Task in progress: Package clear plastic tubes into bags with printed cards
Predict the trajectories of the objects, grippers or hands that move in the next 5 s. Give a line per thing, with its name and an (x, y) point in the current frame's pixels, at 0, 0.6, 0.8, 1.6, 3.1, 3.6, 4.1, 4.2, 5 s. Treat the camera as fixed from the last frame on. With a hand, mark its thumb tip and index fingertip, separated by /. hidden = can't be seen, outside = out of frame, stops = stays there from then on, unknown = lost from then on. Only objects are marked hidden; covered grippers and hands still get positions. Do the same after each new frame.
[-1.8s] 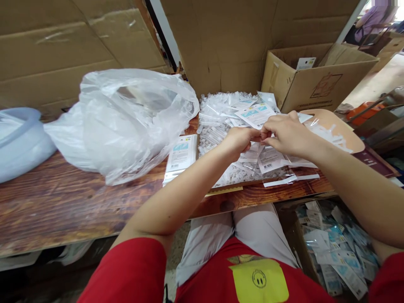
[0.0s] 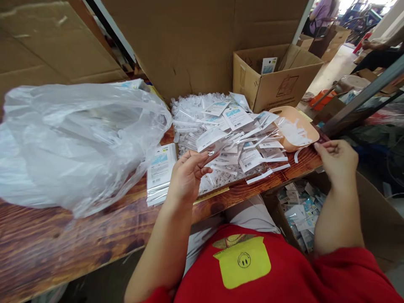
clear bag with printed card and tubes: (213, 141) (213, 142) (213, 142) (213, 145) (245, 272) (231, 222) (232, 220) (239, 217) (245, 178)
left hand: (211, 154)/(198, 161) (211, 159)/(197, 167) (212, 158)/(197, 167) (212, 161)/(199, 168) (229, 230)/(237, 234) (214, 188)/(213, 183) (207, 185)/(208, 177) (203, 186)/(206, 176) (220, 216)/(217, 205)
right hand: (311, 143)/(318, 145) (295, 157)/(296, 157) (292, 155)/(296, 156) unknown

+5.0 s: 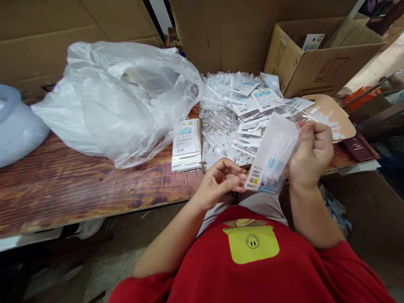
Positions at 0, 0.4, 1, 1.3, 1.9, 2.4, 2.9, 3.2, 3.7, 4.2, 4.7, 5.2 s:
clear bag with printed card and tubes: (273, 155) (269, 146) (264, 146) (247, 148) (236, 133) (237, 168) (235, 176) (234, 174) (234, 173) (235, 174) (233, 175) (239, 158)
left hand: (245, 184)/(238, 177) (257, 182)/(250, 175) (236, 164)/(234, 139) (241, 129)/(237, 114) (225, 113)/(225, 110) (225, 196)/(235, 191) (233, 202)/(229, 204) (231, 199)/(227, 200) (233, 196)/(225, 201) (233, 195)/(221, 202) (235, 199)/(224, 205) (225, 202)/(213, 200)
right hand: (304, 126)/(296, 128) (310, 126)/(302, 124) (293, 122)/(286, 119) (270, 115)/(261, 118) (258, 107)/(250, 112) (254, 183)/(254, 185) (251, 193)/(254, 196) (248, 193)/(253, 195) (247, 191)/(255, 193) (248, 190)/(259, 191) (246, 190)/(237, 185) (253, 176)/(238, 174)

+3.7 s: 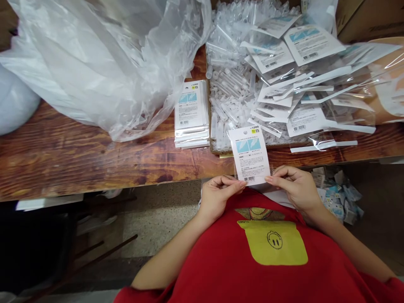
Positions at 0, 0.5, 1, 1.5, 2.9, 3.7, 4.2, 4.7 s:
clear bag with printed card and tubes: (250, 156) (251, 157) (250, 158) (261, 136) (236, 50) (214, 7) (260, 5) (260, 16)
left hand: (248, 183)/(237, 187) (249, 184)/(233, 188) (252, 191)/(237, 192) (245, 203)/(226, 192) (239, 49)/(229, 52) outside/(194, 3) outside/(220, 16) (255, 25)/(247, 30)
right hand: (265, 179)/(273, 180) (267, 178)/(279, 179) (263, 177)/(254, 172) (276, 162)/(258, 160) (245, 28)/(239, 18) (228, 93)/(226, 57) (266, 0)/(280, 15) outside/(268, 2)

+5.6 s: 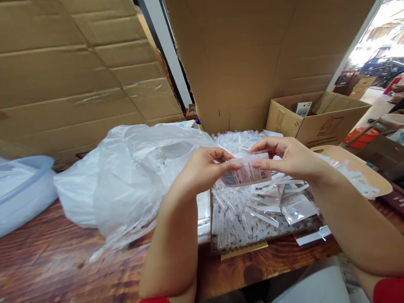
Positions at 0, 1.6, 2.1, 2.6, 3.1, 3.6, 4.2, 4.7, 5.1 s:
clear bag with printed card and tubes: (246, 171) (259, 164) (318, 86) hidden hidden hidden hidden hidden hidden
clear bag with printed card and tubes: hidden hidden (278, 156) (279, 156) (312, 121) outside outside outside outside
white adhesive backing strip: hidden hidden hidden hidden (331, 101) (293, 225) outside (282, 274) (271, 248)
left hand: (245, 167)/(235, 168) (259, 144)/(249, 149) unknown
right hand: (248, 162)/(249, 158) (274, 154)/(271, 159) (331, 90)/(325, 79) (303, 155)/(285, 152) (327, 130)/(318, 134) (360, 296)/(323, 241) outside (310, 293)/(305, 288) (284, 258)/(282, 261)

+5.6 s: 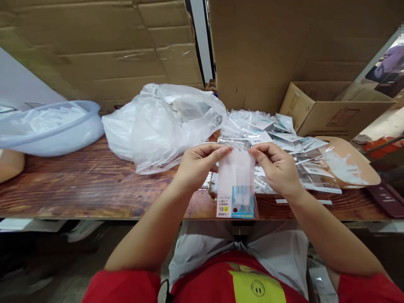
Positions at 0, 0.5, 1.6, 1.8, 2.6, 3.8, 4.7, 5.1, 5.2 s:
clear bag with printed card and tubes: (235, 183) (238, 146) (241, 187) (237, 185) (233, 185) (234, 182) stops
white adhesive backing strip: (242, 159) (238, 137) (236, 230) hidden hidden hidden hidden hidden hidden
left hand: (232, 149)/(229, 150) (225, 148)/(227, 146) (240, 218)/(233, 224) (240, 215)/(232, 222) (247, 211)/(236, 219) (244, 206)/(232, 213) (240, 207)/(235, 212) stops
right hand: (251, 151)/(249, 153) (256, 149)/(252, 150) (236, 228)/(239, 228) (237, 225)/(239, 228) (242, 221)/(247, 222) (240, 215)/(243, 219) (242, 215)/(239, 220) (243, 217)/(242, 222) (243, 217)/(243, 222)

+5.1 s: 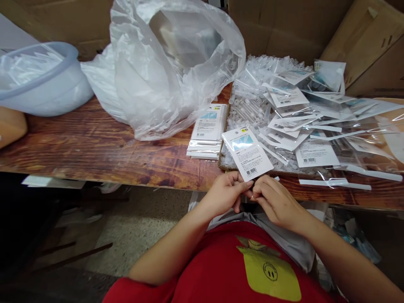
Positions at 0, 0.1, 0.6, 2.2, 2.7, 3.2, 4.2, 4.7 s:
clear bag with printed card and tubes: (247, 153) (248, 153) (252, 153) (250, 153) (253, 154) (251, 153) (249, 179) (250, 176)
left hand: (258, 185)/(248, 189) (257, 185)/(248, 188) (255, 184)/(242, 188) (255, 184)/(245, 187) (259, 182)/(244, 186) (237, 180)/(245, 177) (236, 212)/(236, 212) (238, 206)/(235, 205)
right hand: (258, 194)/(257, 201) (259, 195)/(259, 201) (289, 185)/(287, 192) (266, 196)/(267, 202) outside (333, 168)/(320, 162) (264, 211)/(268, 212) (264, 203)/(269, 208)

